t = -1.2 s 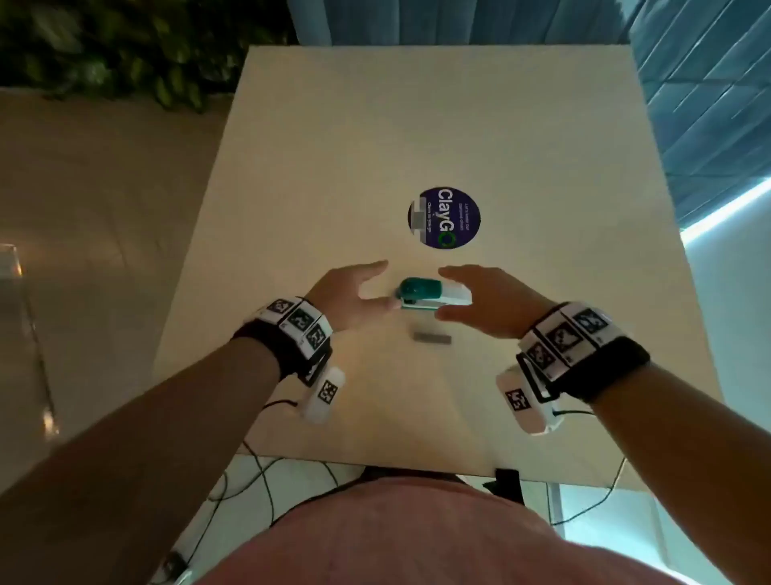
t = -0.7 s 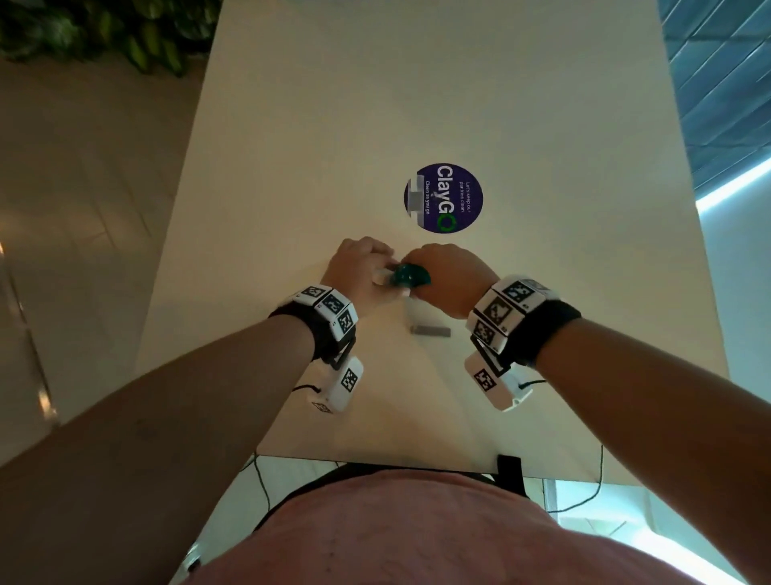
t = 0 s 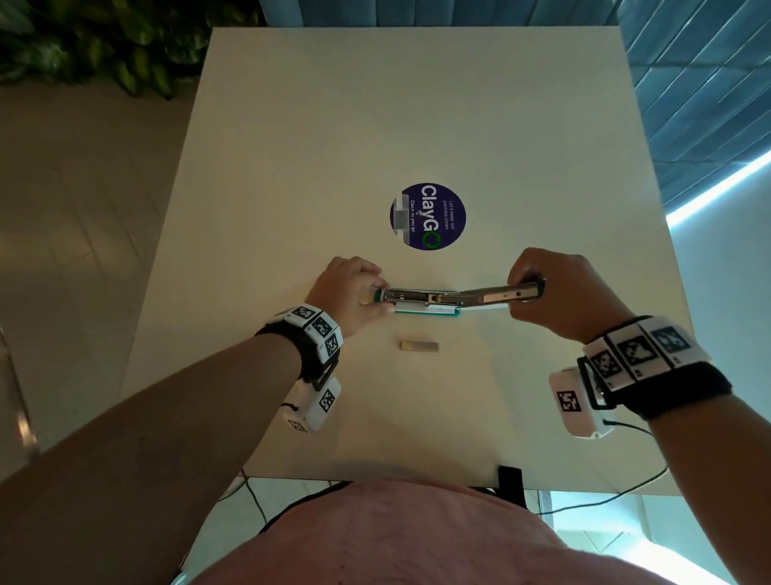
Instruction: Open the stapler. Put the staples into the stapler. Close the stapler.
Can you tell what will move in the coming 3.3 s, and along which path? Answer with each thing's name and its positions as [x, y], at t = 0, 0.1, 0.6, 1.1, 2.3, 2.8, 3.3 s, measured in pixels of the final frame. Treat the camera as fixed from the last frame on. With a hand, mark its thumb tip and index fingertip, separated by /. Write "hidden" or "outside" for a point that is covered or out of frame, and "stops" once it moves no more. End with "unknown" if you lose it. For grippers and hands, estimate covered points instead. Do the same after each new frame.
teal and white stapler: [434, 299] [434, 300] [428, 301] [426, 302] [428, 301] [434, 302] [416, 295]
silver strip of staples: [419, 346] [419, 346] [419, 346] [421, 340] [409, 296] [409, 298] hidden
left hand: [393, 307]/[388, 287] [393, 308]/[388, 288] [391, 309]/[390, 276] [418, 346]/[416, 341] [400, 305]/[402, 292] [395, 314]/[392, 285] [394, 314]/[391, 285]
right hand: [517, 308]/[511, 288] [519, 311]/[504, 288] [448, 309]/[438, 292] [447, 309]/[438, 291] [448, 310]/[438, 289] [516, 318]/[518, 297] [416, 304]/[406, 271]

